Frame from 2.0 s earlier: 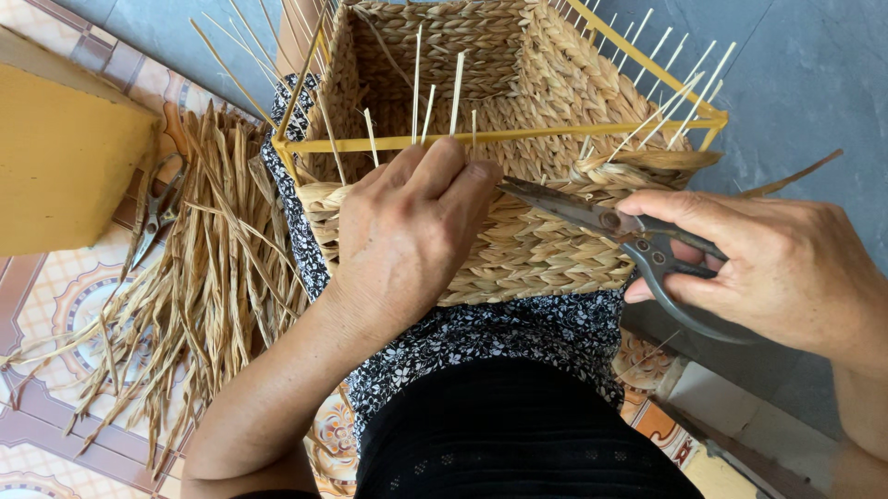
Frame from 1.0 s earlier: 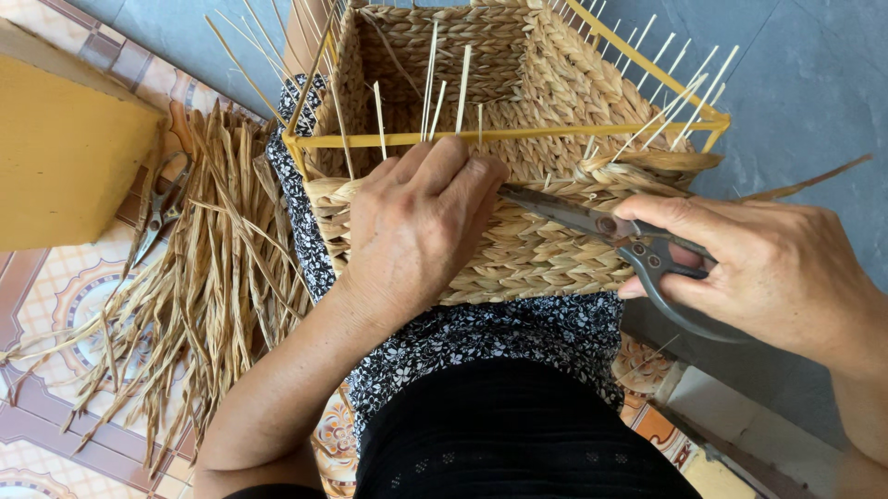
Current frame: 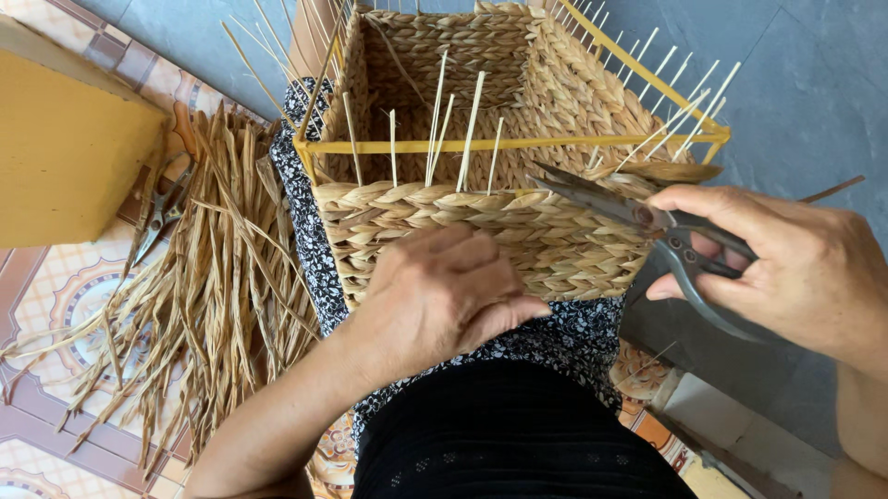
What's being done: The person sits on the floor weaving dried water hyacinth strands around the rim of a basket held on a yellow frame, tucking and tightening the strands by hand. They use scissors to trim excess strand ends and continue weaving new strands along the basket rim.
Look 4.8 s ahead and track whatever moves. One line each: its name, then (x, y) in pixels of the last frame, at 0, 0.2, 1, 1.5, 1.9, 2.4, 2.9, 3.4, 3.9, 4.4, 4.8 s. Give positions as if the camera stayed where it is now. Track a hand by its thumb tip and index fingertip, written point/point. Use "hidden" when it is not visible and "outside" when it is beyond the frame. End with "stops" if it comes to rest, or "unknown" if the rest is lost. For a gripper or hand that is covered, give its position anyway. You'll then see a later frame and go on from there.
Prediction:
large dark metal scissors: (655, 225) (626, 223) (658, 221) (619, 224) (613, 227) (629, 216) (601, 207) (596, 226) (588, 223) (746, 234) (776, 213)
left hand: (538, 309)/(497, 299) (478, 246)/(480, 202) (487, 227)/(482, 192) (475, 242)/(484, 201) (479, 243)/(492, 197) (451, 218)/(449, 188) (459, 227)/(463, 190) (460, 207)/(458, 183) (467, 198)/(457, 189) (458, 199)/(446, 187) (446, 228)/(455, 195)
right hand: (650, 289)/(650, 201) (630, 286)/(633, 200) (637, 271)/(642, 197) (626, 288)/(622, 205) (622, 279)/(612, 204) (632, 283)/(631, 190) (600, 271)/(603, 185) (603, 263)/(596, 205) (586, 264)/(587, 201) (695, 252)/(750, 180) (754, 217)/(774, 208)

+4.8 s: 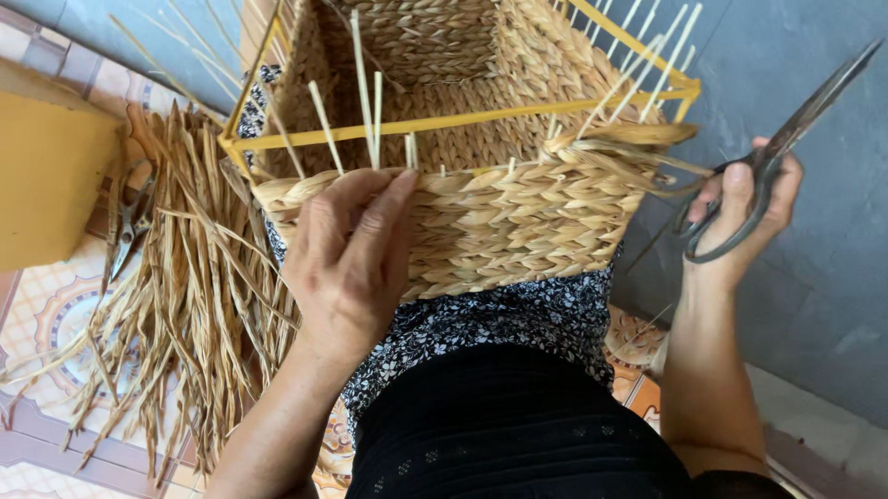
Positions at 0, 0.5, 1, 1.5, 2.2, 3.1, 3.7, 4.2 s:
woven basket on yellow frame: (451, 139) (437, 128) (427, 122) (423, 126) (421, 131) (431, 135) (437, 105) (444, 104)
large dark metal scissors: (766, 157) (653, 236) (651, 202) (651, 207) (641, 226) (713, 167) hidden hidden
left hand: (403, 208)/(404, 171) (524, 183)/(536, 151) (534, 182)/(544, 162) (531, 166)/(533, 175) (524, 233)/(531, 199) (481, 358)/(484, 330) (374, 216)/(393, 156) (372, 211)/(377, 135)
right hand: (743, 163)/(764, 151) (642, 264)/(669, 206) (643, 242)/(664, 178) (651, 223)/(659, 185) (658, 251)/(641, 209) (732, 132)/(727, 121) (863, 131)/(866, 130) (464, 212)/(441, 153)

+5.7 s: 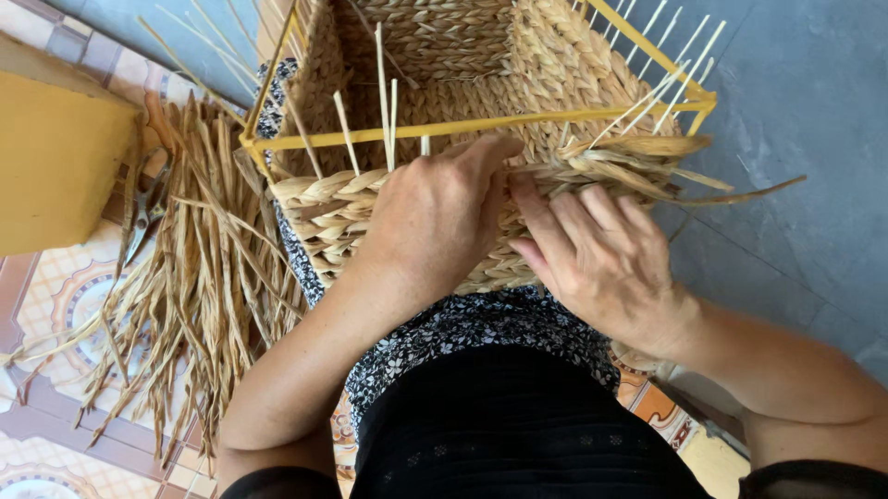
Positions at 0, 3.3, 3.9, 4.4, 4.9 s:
woven basket on yellow frame: (465, 139) hidden (533, 63) (547, 83) (450, 132)
left hand: (506, 162)/(514, 145) (208, 439)/(189, 430) (269, 331)/(252, 302) (203, 247)/(193, 221) (206, 225)/(277, 216)

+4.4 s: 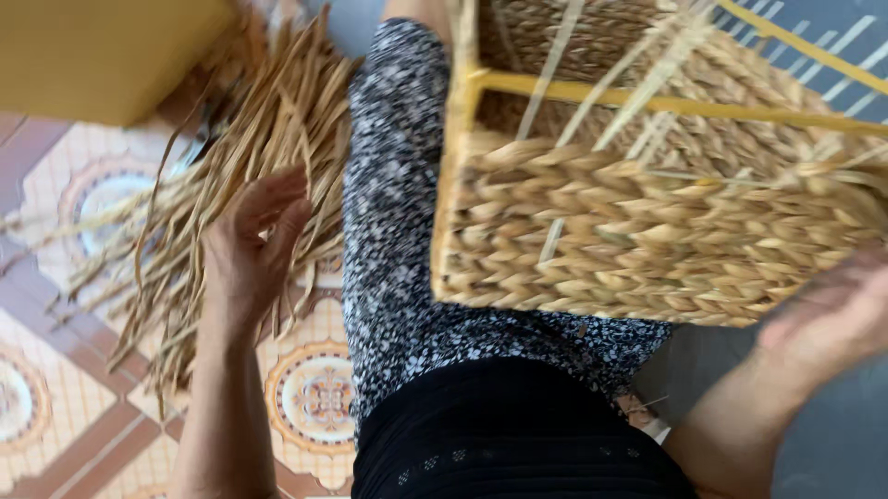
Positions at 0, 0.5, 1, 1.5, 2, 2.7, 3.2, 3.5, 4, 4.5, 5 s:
woven basket on yellow frame: (659, 159) (592, 180) (573, 174) (469, 118) (497, 150) (605, 171) stops
single pale water hyacinth strand: hidden hidden hidden (716, 329) (781, 308) (815, 311) (741, 262) (755, 247) (743, 249) (743, 312) (849, 484)
left hand: (312, 207)/(302, 172) (372, 213)/(418, 216) (337, 211)/(325, 174) (445, 104)/(410, 65) (413, 157)/(372, 100) (625, 340)/(624, 351) (601, 341)/(614, 330) (586, 326)/(579, 317) (560, 373)/(550, 368) (522, 380)/(517, 375) (535, 378)/(535, 370)
right hand: (865, 286)/(834, 270) (739, 359)/(732, 326) (697, 331)/(711, 296) (758, 336)/(752, 335) (773, 294)/(780, 276) (687, 339)/(661, 314) (647, 295)/(617, 282) (610, 300)/(598, 288) (665, 291)/(636, 288) (852, 287)/(808, 283) outside

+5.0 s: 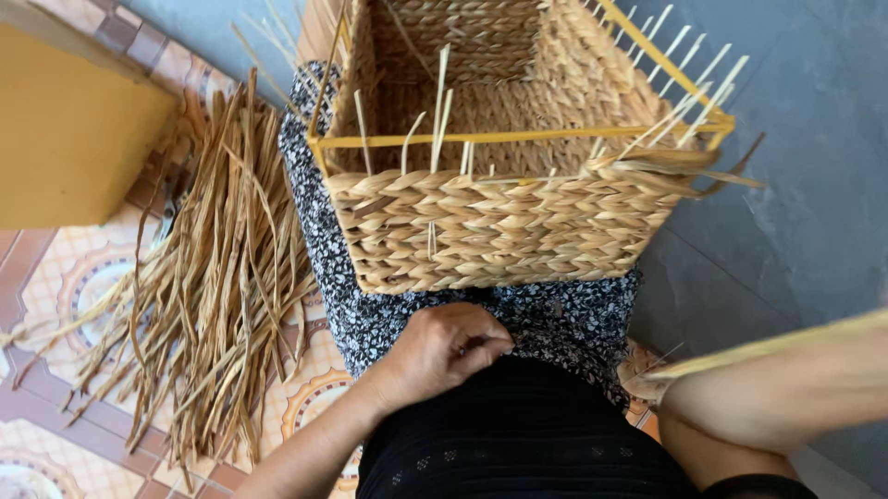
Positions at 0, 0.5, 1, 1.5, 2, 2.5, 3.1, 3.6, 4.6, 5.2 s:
single pale water hyacinth strand: (777, 345) (547, 201) (511, 184) (508, 187) (508, 195) (542, 227) (529, 278) (676, 148) (513, 353) (556, 229)
left hand: (505, 348)/(503, 341) (453, 195)/(453, 160) (451, 189)/(463, 150) (470, 175)/(456, 184) (468, 203)/(456, 194) (460, 211)/(479, 172) (468, 208)/(483, 170) (479, 190)/(483, 168) (469, 206)/(480, 182) (471, 206)/(484, 180)
right hand: (838, 216)/(825, 216) (564, 199)/(575, 194) (523, 181)/(531, 174) (526, 180)/(539, 175) (526, 196)/(537, 189) (564, 229)/(568, 207) (540, 260)/(530, 255) (633, 153)/(638, 139) (561, 339)/(560, 324) (526, 158)/(535, 159)

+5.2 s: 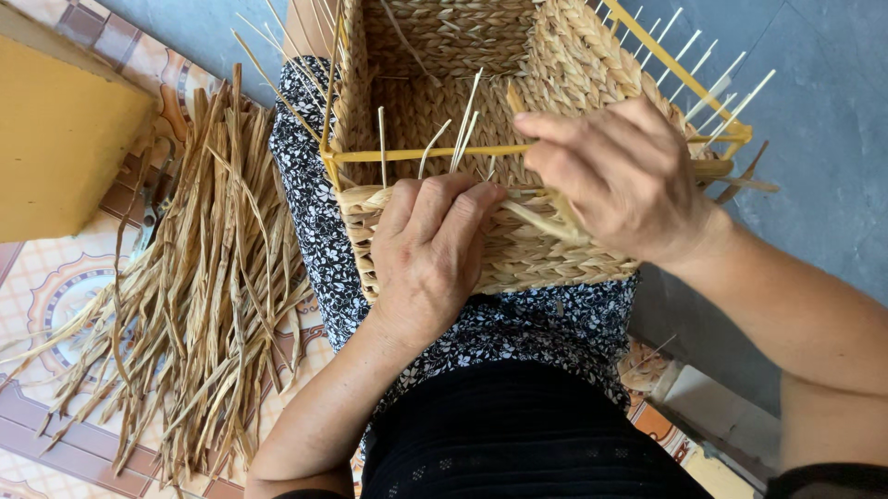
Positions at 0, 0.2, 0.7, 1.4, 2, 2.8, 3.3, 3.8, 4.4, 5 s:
single pale water hyacinth strand: (572, 233) (585, 221) (576, 138) (512, 103) (513, 101) (515, 110) (503, 117) (502, 145) (472, 247) (474, 245)
left hand: (479, 209)/(496, 183) (480, 211)/(497, 183) (479, 211)/(494, 184) (457, 256)/(489, 211) (463, 252)/(490, 202) (458, 255)/(489, 205) (486, 236)/(475, 211) (481, 241)/(471, 236) (439, 345)/(430, 342) (480, 247)/(500, 250)
right hand: (534, 158)/(542, 159) (544, 152)/(544, 144) (607, 84)/(580, 70) (500, 85)/(491, 96) (491, 128)/(489, 131) (498, 147)/(484, 144) (493, 172)/(485, 167) unknown

